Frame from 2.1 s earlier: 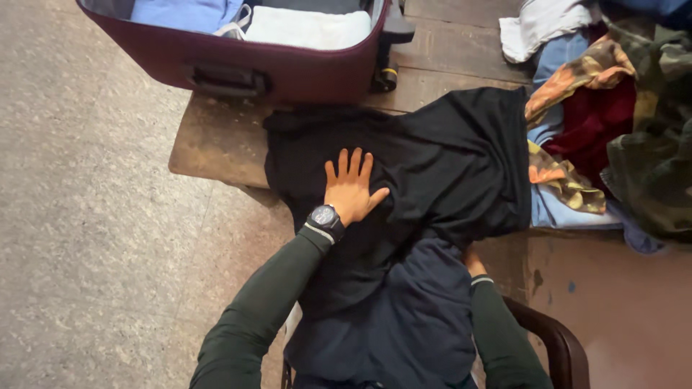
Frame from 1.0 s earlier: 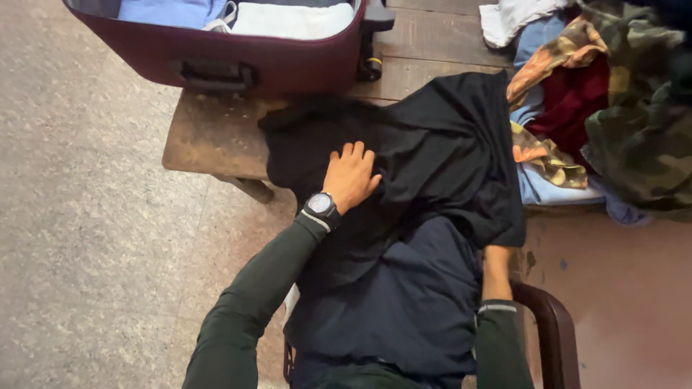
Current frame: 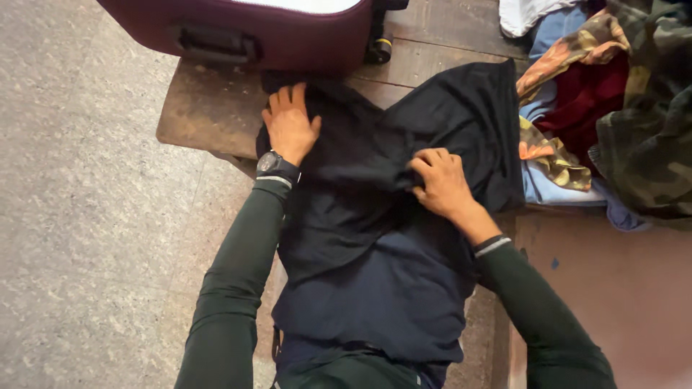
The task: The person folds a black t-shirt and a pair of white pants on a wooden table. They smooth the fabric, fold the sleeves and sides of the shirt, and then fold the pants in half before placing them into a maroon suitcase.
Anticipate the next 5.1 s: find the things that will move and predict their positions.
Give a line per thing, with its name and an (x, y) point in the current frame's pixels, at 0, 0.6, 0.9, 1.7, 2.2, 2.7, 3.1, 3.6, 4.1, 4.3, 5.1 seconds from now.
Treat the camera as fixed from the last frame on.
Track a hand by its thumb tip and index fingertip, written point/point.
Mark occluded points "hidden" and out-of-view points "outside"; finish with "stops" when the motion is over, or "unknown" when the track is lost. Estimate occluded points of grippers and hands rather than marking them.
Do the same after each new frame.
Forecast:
black t-shirt with graphic print: (387, 160) (386, 196) (384, 173) (382, 177) (383, 171) (382, 164) (376, 150) stops
left hand: (317, 118)/(300, 85) (329, 122)/(325, 124) (285, 84)/(268, 74) (307, 96)/(301, 90) (330, 125)/(319, 96) (345, 139)/(333, 123) (329, 118)/(316, 112) (348, 133)/(318, 97) (361, 139)/(360, 134) (359, 138)/(355, 137) (367, 139)/(356, 140)
right hand: (414, 190)/(411, 166) (419, 182)/(422, 161) (463, 131)/(471, 120) (443, 156)/(448, 139) (464, 149)/(475, 129) (448, 159)/(455, 157) (457, 144)/(465, 143) (427, 164)/(452, 126) (417, 167)/(415, 152) (414, 170)/(416, 158) (404, 162)/(404, 156)

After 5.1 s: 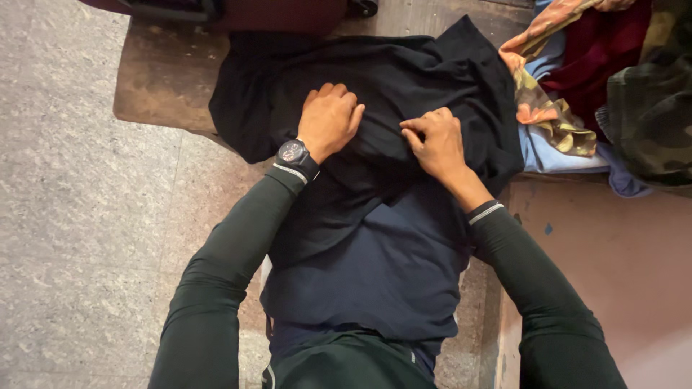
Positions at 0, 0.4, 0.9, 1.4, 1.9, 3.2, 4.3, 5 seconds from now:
black t-shirt with graphic print: (375, 124) (375, 124) (378, 120) (388, 120) (379, 115) (374, 104) (372, 100) (375, 98)
left hand: (363, 108)/(350, 109) (360, 112)/(350, 111) (357, 111)/(349, 110) (361, 111)/(332, 76) (342, 104)/(325, 84) (342, 136)/(328, 70) (325, 102)/(293, 77) (327, 101)/(294, 78)
right hand: (403, 131)/(403, 125) (407, 127)/(412, 127) (493, 113)/(487, 117) (443, 123)/(468, 88) (439, 122)/(470, 78) (428, 138)/(455, 90) (447, 115)/(447, 113) (437, 125)/(438, 122)

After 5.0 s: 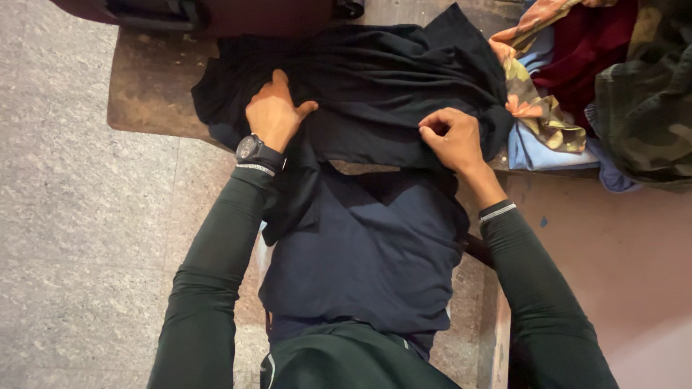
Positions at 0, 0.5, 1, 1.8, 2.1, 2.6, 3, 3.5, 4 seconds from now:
black t-shirt with graphic print: (362, 103) (361, 106) (362, 104) (363, 92) (361, 91) (363, 86) (373, 93) (379, 85) (386, 89)
left hand: (315, 106)/(282, 85) (321, 111)/(283, 84) (336, 108)/(313, 70) (333, 143)/(323, 74) (336, 139)/(323, 71) (344, 106)/(332, 81) (337, 105)/(338, 93) (327, 66)/(324, 77) (361, 150)/(365, 133)
right hand: (424, 128)/(425, 125) (458, 111)/(458, 118) (400, 146)/(414, 107) (459, 112)/(453, 100) (452, 103)/(454, 99) (415, 132)/(427, 94) (409, 133)/(414, 97) (494, 85)/(469, 87) (437, 126)/(426, 89)

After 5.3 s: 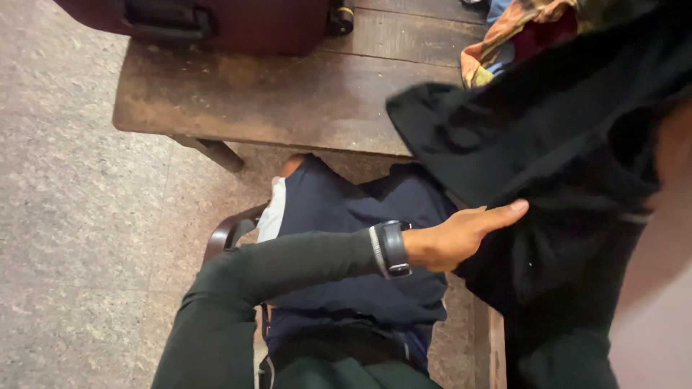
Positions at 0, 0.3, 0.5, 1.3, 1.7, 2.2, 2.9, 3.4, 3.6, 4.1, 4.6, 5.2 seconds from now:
black t-shirt with graphic print: (551, 135) (407, 112) (358, 108) (369, 114) (363, 115) (354, 121) (355, 123) (356, 124) (357, 123) (357, 121) (355, 122) (351, 119)
left hand: (506, 212)/(514, 209) (335, 143)/(336, 126) (276, 125)/(238, 108) (344, 140)/(340, 125) (336, 117)/(323, 114) (321, 125)/(299, 81) (333, 121)/(323, 89) (337, 139)/(328, 98) (337, 139)/(328, 98) (337, 138)/(328, 97) (336, 138)/(327, 97) (327, 136)/(321, 91)
right hand: (544, 85)/(551, 52) (388, 36)/outside (382, 102)/(369, 78) (485, 95)/(492, 92) (387, 174)/(395, 155) (405, 148)/(408, 142) (403, 137)/(413, 109) (464, 115)/(462, 102) (453, 118)/(454, 108) (443, 122)/(460, 95) (433, 128)/(448, 101) (415, 147)/(439, 101)

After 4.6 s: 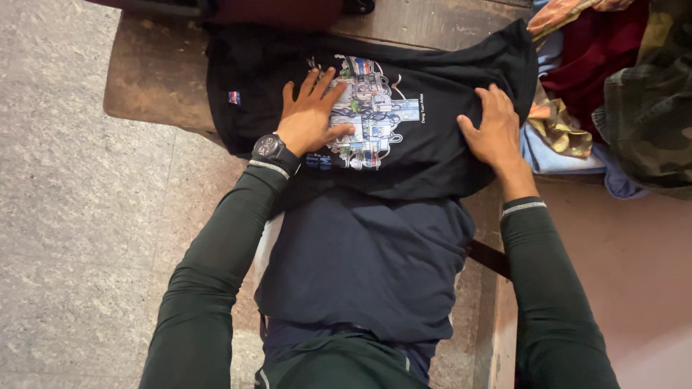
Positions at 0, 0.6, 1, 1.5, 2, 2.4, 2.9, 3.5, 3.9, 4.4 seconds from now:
left hand: (353, 133)/(343, 85) (342, 131)/(335, 79) (344, 132)/(335, 79) (344, 132)/(335, 80) (344, 133)/(335, 80) (342, 132)/(336, 82) (352, 123)/(356, 98) (297, 71)/(298, 54) (313, 91)/(303, 73) (311, 95)/(305, 82)
right hand: (461, 120)/(481, 89) (441, 143)/(471, 90) (440, 143)/(471, 90) (440, 143)/(471, 91) (440, 143)/(469, 92) (461, 119)/(480, 93) (420, 155)/(437, 107) stops

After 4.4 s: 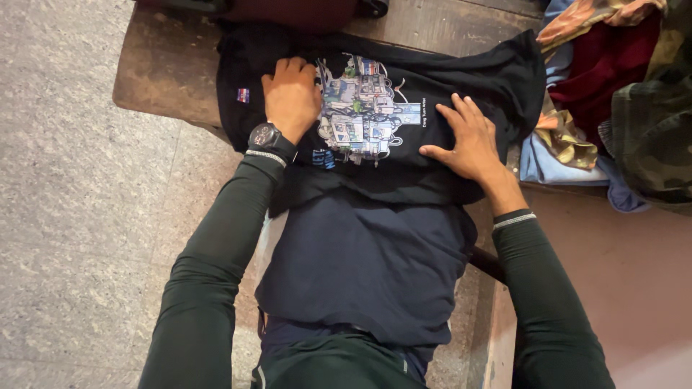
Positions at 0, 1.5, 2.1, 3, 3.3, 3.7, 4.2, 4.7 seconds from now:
left hand: (316, 90)/(311, 76) (323, 95)/(313, 75) (324, 95)/(319, 70) (324, 93)/(319, 74) (350, 113)/(346, 87) (346, 113)/(346, 73) (351, 114)/(356, 93) (349, 112)/(354, 95)
right hand: (423, 153)/(442, 106) (480, 111)/(487, 104) (457, 126)/(479, 100) (470, 116)/(484, 109) (440, 132)/(449, 110) (428, 136)/(445, 101) (428, 128)/(436, 105) (427, 129)/(435, 105)

